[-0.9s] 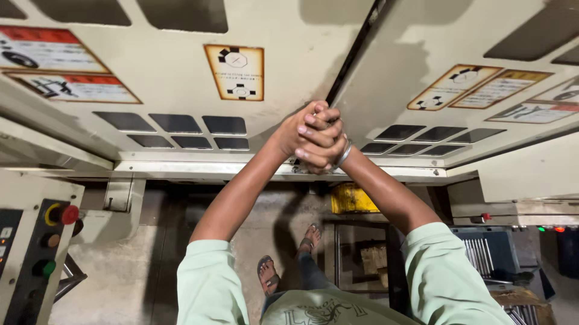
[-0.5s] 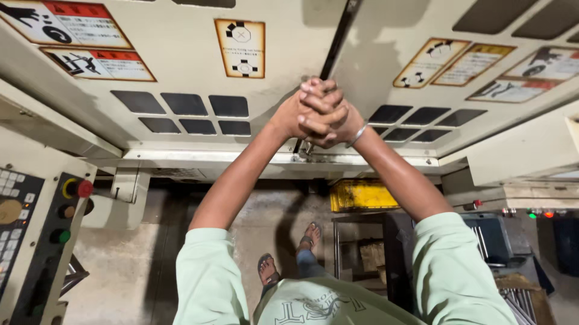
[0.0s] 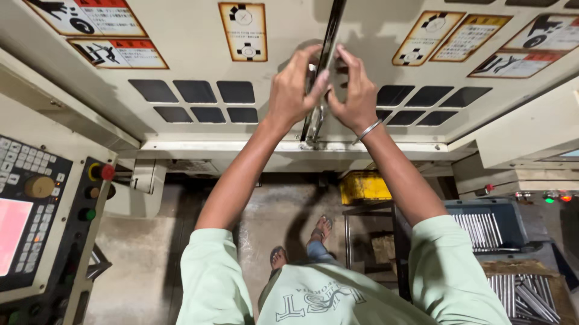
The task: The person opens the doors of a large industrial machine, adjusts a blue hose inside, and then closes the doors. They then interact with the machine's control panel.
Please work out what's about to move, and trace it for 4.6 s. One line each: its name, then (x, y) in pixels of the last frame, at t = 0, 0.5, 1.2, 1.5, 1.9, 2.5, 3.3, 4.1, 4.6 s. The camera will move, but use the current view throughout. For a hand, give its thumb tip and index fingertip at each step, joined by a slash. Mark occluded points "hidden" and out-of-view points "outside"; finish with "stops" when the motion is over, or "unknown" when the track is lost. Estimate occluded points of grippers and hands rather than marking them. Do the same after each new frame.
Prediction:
left hand: (327, 80)/(314, 52) (322, 98)/(318, 97) (319, 95)/(311, 86) (318, 98)/(312, 88) (319, 99)/(312, 88) (319, 100)/(312, 89) (320, 98)/(312, 87) stops
right hand: (322, 92)/(334, 59) (296, 126)/(299, 118) unknown

